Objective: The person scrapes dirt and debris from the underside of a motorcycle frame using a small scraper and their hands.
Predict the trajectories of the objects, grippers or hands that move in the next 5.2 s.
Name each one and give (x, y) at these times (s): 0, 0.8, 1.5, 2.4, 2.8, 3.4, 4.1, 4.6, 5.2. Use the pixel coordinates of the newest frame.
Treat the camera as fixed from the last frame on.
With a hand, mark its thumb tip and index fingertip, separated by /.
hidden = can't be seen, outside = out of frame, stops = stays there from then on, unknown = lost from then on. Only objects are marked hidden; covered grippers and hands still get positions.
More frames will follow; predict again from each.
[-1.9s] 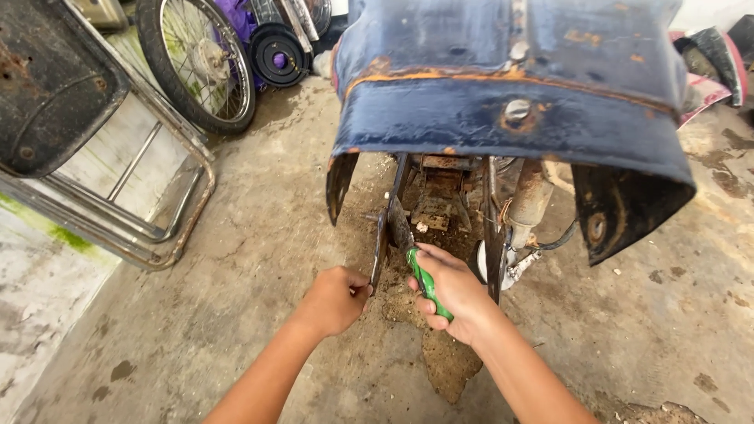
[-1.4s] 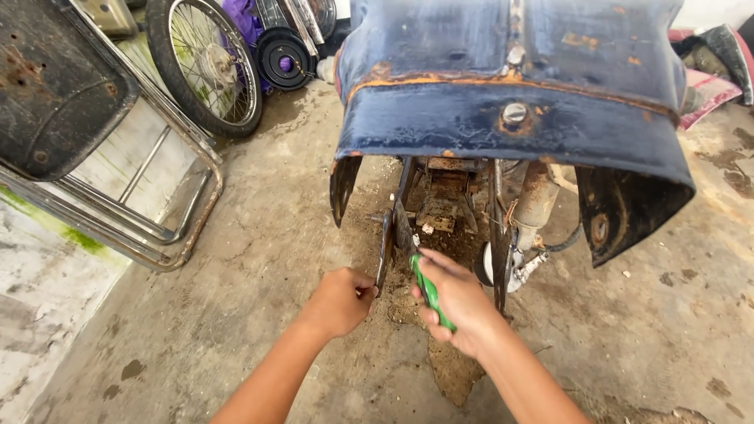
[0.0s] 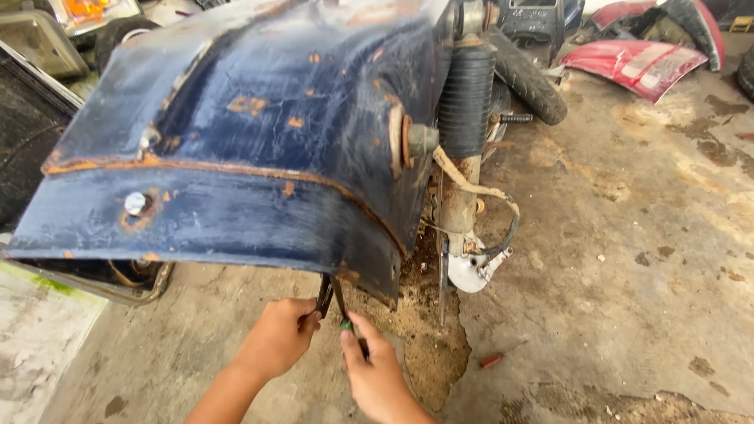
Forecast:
green-handled metal scraper: (345, 323) (344, 340) (346, 330) (352, 330) (380, 319) (382, 320) (377, 319) (353, 323) (363, 323)
right hand: (340, 336)/(347, 314) (341, 351)/(345, 318) (341, 340)/(336, 320) (349, 345)/(348, 315) (376, 326)/(374, 307) (384, 331)/(379, 306) (371, 332)/(374, 304) (346, 335)/(350, 312) (360, 338)/(365, 310)

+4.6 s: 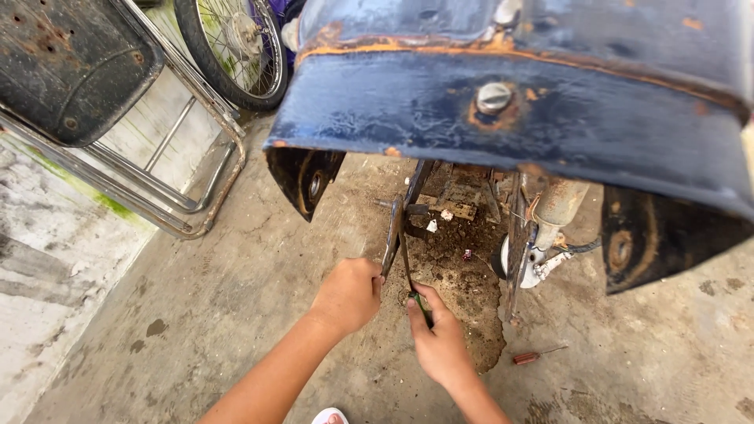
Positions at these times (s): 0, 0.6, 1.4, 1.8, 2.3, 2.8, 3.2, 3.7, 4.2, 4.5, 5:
green-handled metal scraper: (413, 296) (424, 297) (421, 289) (435, 293) (431, 292) (410, 303) (426, 295) (419, 301) (425, 291) stops
right hand: (407, 306)/(410, 283) (422, 311)/(426, 285) (416, 299)/(424, 282) (435, 304)/(439, 286) (423, 303)/(425, 282) (415, 302)/(409, 291) (416, 300)/(423, 280) (424, 300)/(424, 285) (425, 305)/(429, 279) stops

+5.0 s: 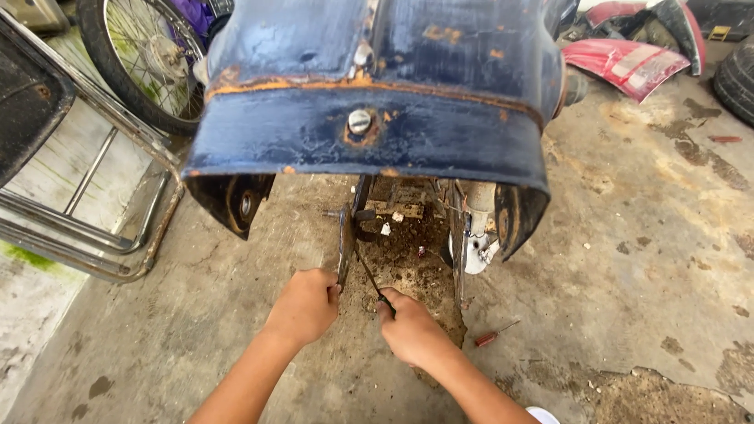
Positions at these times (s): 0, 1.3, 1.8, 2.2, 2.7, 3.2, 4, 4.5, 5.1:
green-handled metal scraper: (381, 296) (381, 272) (381, 272) (381, 273) (378, 276) (391, 285) (385, 271) stops
right hand: (378, 312)/(384, 290) (382, 315)/(388, 287) (382, 313)/(385, 285) (384, 319)/(385, 296) (378, 323)/(380, 296) (391, 295)/(394, 282) (394, 272)/(388, 262) (387, 275)/(392, 262) (390, 267)/(393, 260)

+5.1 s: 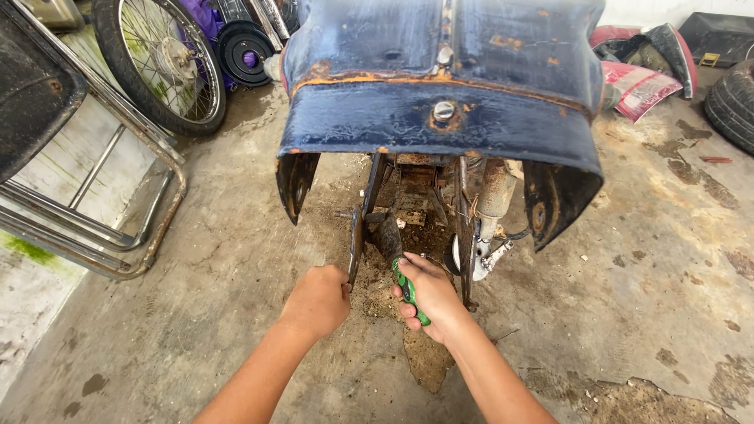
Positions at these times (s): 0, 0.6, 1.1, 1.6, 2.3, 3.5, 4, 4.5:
green-handled metal scraper: (397, 263) (404, 267) (407, 243) (402, 249) (400, 239) stops
right hand: (403, 263)/(404, 258) (414, 285)/(406, 269) (430, 260)/(421, 255) (418, 269)/(409, 257) (421, 257)/(421, 262) (426, 242)/(418, 245) (423, 240)/(417, 237) (415, 247)/(413, 249)

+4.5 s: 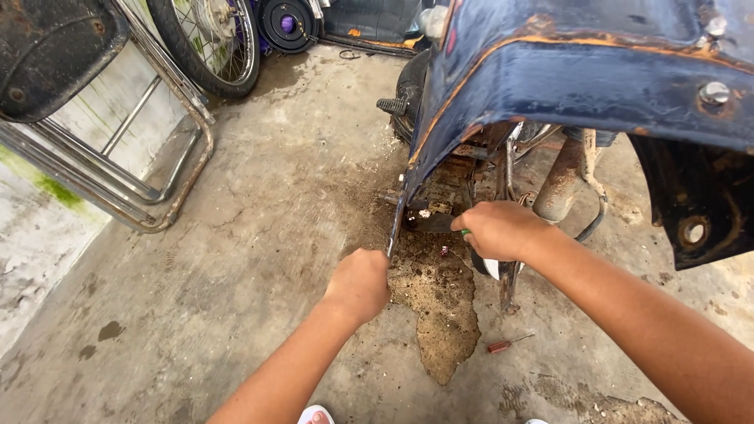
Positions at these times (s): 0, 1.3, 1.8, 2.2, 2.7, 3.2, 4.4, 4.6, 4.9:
green-handled metal scraper: (454, 226) (451, 229) (440, 221) (446, 223) (441, 237) (437, 247) (428, 282) stops
right hand: (468, 241)/(462, 243) (462, 244)/(457, 236) (456, 243)/(461, 241) (458, 236)/(457, 235) (450, 256)/(455, 259) (454, 275)/(452, 278) (427, 302)/(430, 271) (431, 287)/(432, 262) (435, 292)/(435, 266)

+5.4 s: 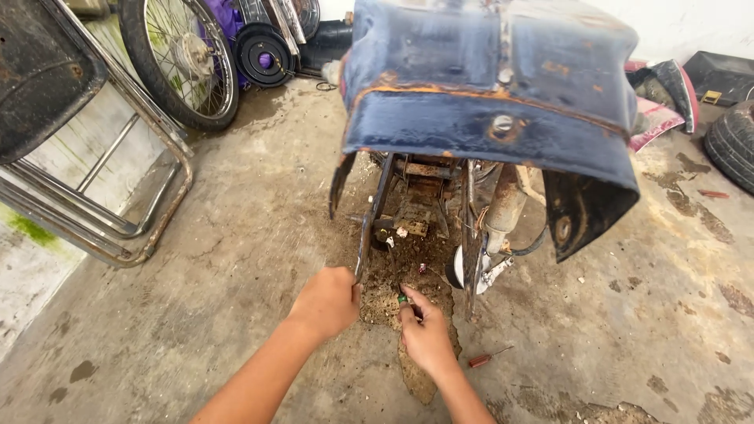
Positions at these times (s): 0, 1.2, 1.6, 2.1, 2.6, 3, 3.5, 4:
green-handled metal scraper: (402, 297) (406, 294) (397, 314) (402, 290) (407, 261) (414, 269) (433, 265) (423, 263)
right hand: (401, 311)/(402, 283) (405, 305)/(404, 280) (398, 321)/(398, 301) (404, 303)/(405, 280) (412, 291)/(407, 276) (427, 296)/(409, 270) (446, 283)/(437, 269) (441, 271)/(436, 258)

